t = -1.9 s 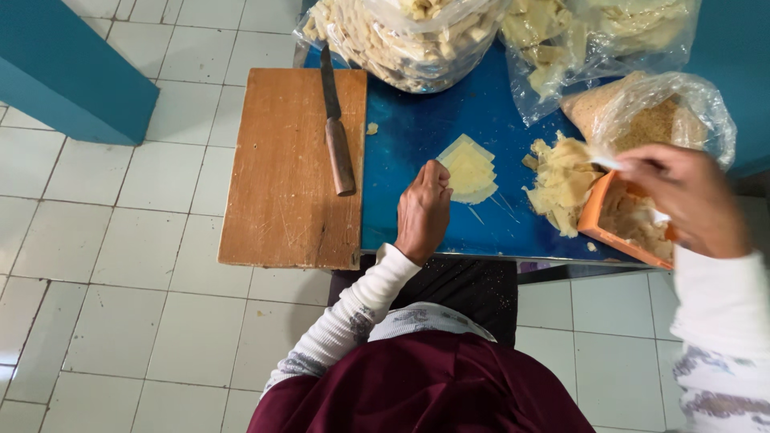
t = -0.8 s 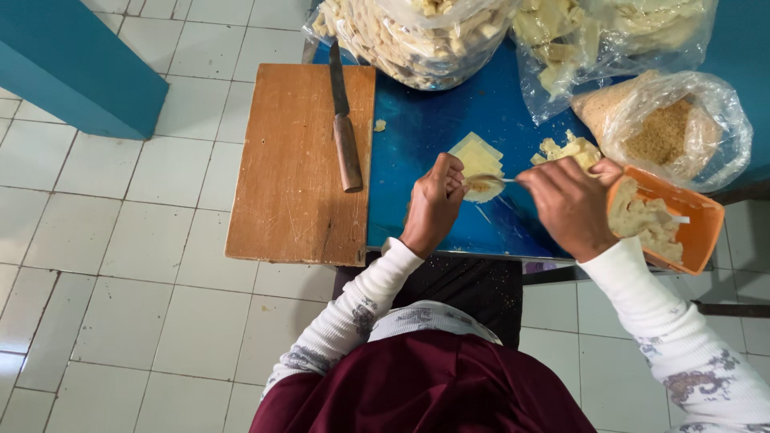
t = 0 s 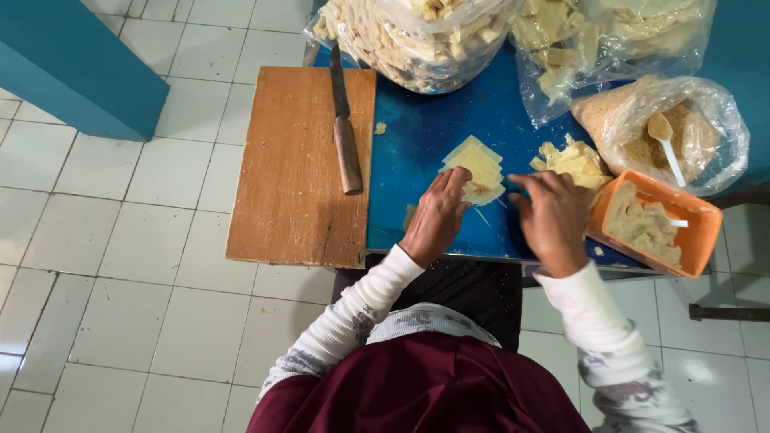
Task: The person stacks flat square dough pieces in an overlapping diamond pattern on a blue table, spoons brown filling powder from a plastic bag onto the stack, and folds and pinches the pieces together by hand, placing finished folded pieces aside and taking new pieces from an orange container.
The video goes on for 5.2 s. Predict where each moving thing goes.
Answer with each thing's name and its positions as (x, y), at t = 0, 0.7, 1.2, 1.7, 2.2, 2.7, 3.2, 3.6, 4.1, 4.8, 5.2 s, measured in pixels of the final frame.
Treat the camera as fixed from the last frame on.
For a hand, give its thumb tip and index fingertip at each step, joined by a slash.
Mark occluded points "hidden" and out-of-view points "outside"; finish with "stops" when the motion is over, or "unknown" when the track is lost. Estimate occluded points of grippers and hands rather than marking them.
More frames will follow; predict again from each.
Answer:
thin square dough wrapper: (474, 170) (473, 171) (475, 165) (475, 169) (475, 166) (476, 166) (475, 168) (475, 166) (470, 162) (526, 116) hidden
left hand: (469, 203)/(468, 178) (474, 207)/(471, 180) (466, 181)/(465, 181) (470, 192)/(468, 182) (465, 180)/(465, 179) (473, 185)/(468, 174) (465, 179)/(466, 169) (463, 173)/(463, 169) (454, 194)/(459, 182) (453, 183)/(457, 167) (453, 161)/(449, 149)
right hand: (519, 194)/(518, 181) (493, 197)/(486, 183) (486, 175)/(487, 173) (481, 189)/(480, 182) (479, 182)/(482, 178) (477, 179)/(480, 174) (475, 176)/(477, 170) (477, 175)/(479, 169) (497, 173)/(471, 152) (536, 109)/(534, 100) outside/(667, 7)

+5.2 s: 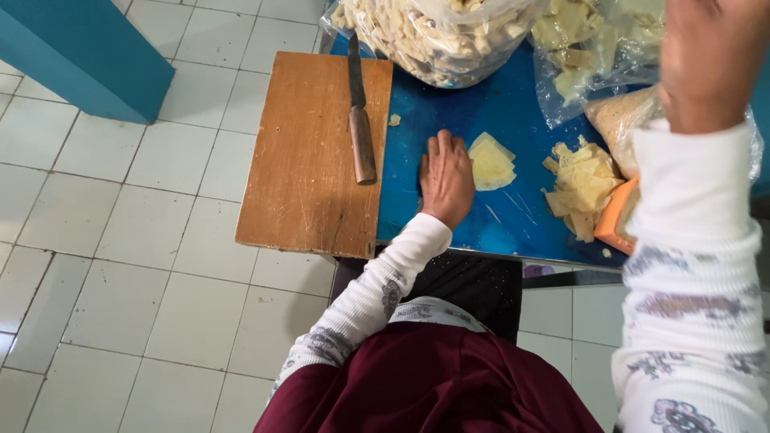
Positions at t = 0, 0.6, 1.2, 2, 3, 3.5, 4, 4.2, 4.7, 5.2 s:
white plastic filling spoon: (674, 151) (670, 148) (654, 166) (496, 207) (696, 160) (671, 160) stops
thin square dough wrapper: (490, 162) (520, 175) (465, 205) (463, 205) (466, 205) (466, 206) (466, 205) stops
left hand: (461, 158)/(458, 146) (506, 162)/(505, 156) (444, 195)/(438, 195) (439, 220)/(433, 196) (455, 232)/(452, 212) (454, 239)/(453, 213) (459, 242)/(457, 212) (459, 243)/(457, 214) (447, 211)/(454, 206) (452, 213)/(452, 209)
right hand: outside/(688, 14) (672, 157)/(683, 162) (672, 173)/(672, 173) (522, 213)/(516, 207) (705, 188)/(691, 185) (488, 234)/(496, 223) (475, 233)/(476, 218) (474, 231)/(472, 223) (472, 210)/(472, 206) (466, 220)/(466, 211)

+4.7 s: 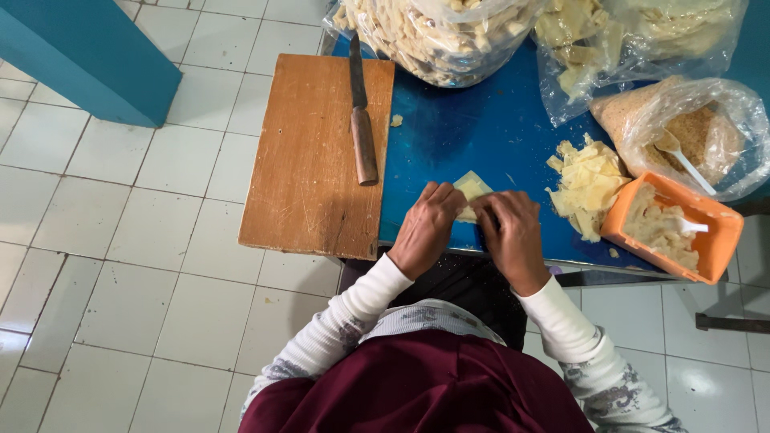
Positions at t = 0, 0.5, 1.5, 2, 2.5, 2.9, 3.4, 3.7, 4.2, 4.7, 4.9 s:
left hand: (451, 211)/(458, 206) (456, 213)/(456, 209) (459, 209)/(460, 205) (461, 232)/(468, 211) (469, 242)/(471, 210) (476, 258)/(482, 215) (434, 247)/(425, 218) (438, 221)/(435, 206) (445, 209)/(439, 192) (441, 211)/(431, 198) (440, 213)/(427, 204)
right hand: (477, 210)/(477, 206) (470, 220)/(470, 211) (475, 217)/(472, 205) (498, 197)/(476, 169) (479, 186)/(479, 177) unknown

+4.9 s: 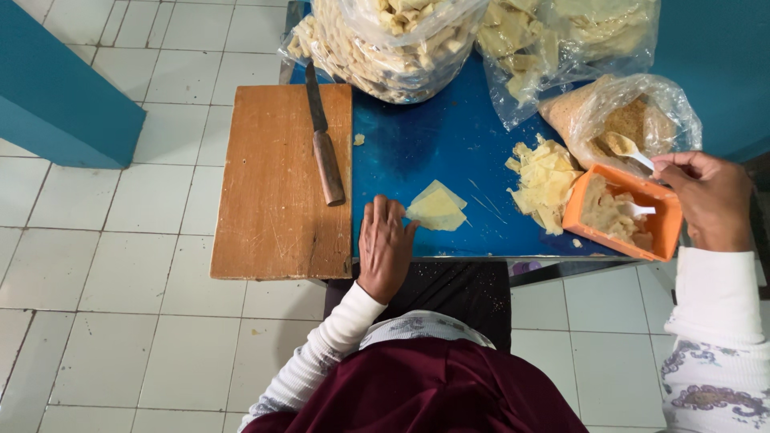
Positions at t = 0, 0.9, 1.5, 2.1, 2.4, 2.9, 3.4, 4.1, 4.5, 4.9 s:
white plastic filling spoon: (635, 154) (528, 179) (459, 215) (583, 175) (599, 164) (627, 146) stops
left hand: (415, 224)/(401, 216) (418, 221)/(409, 217) (421, 212)/(418, 217) (419, 213)/(419, 202) (420, 218)/(420, 195) (426, 217)/(427, 197) (440, 225)/(436, 202) (429, 206)/(436, 204) (436, 214)/(436, 208) (434, 203)/(433, 201)
right hand: (655, 163)/(653, 158) (566, 191)/(556, 183) (480, 220)/(481, 218) (606, 189)/(607, 187) (644, 147)/(640, 141) (471, 218)/(476, 218) (461, 224)/(455, 213) (453, 209)/(450, 205) (447, 214)/(448, 206) (448, 205)/(447, 199)

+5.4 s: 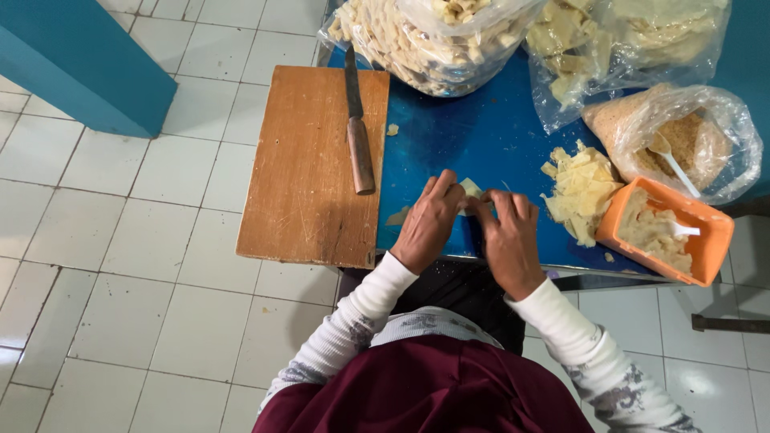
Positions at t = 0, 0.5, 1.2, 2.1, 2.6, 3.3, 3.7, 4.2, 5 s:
white plastic filling spoon: (671, 160) (671, 160) hidden (668, 157) (663, 166) (567, 187) (489, 219) (509, 217) (671, 159)
thin square dough wrapper: hidden (469, 202) (500, 198) (467, 218) stops
left hand: (459, 205)/(458, 200) (454, 209)/(443, 195) (490, 204)/(480, 201) (442, 221)/(448, 204) (441, 224)/(443, 202) (443, 225)/(440, 201) (449, 223)/(449, 194) (453, 220)/(455, 191) (460, 225)/(464, 209)
right hand: (476, 216)/(469, 201) (500, 187)/(475, 155) unknown

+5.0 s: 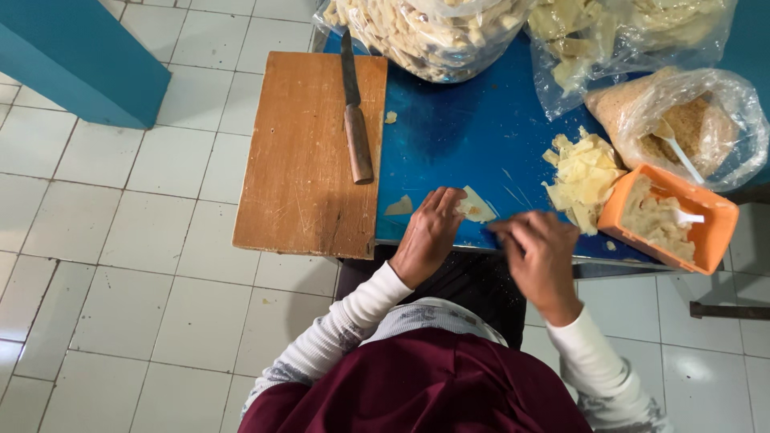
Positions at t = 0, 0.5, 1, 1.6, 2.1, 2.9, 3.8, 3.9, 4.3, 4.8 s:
thin square dough wrapper: (473, 207) (469, 205) (470, 205) (465, 203) (466, 199) (466, 181) (478, 210) (482, 211) (491, 216) (492, 217)
left hand: (459, 214)/(463, 198) (460, 217)/(466, 203) (454, 206)/(462, 200) (461, 206)/(458, 203) (458, 200)/(456, 196) (444, 201)/(446, 186) (479, 215)/(480, 203) (482, 218)/(482, 205) (488, 223)/(487, 211) (488, 225)/(488, 213)
right hand: (498, 233)/(494, 227) (472, 223)/(478, 204) (476, 204)/(477, 197) (469, 214)/(472, 207) (470, 210)/(474, 205) (491, 190)/(468, 161) (507, 210)/(506, 195) (517, 219)/(515, 205) (506, 229)/(515, 206) (599, 243)/(614, 242)

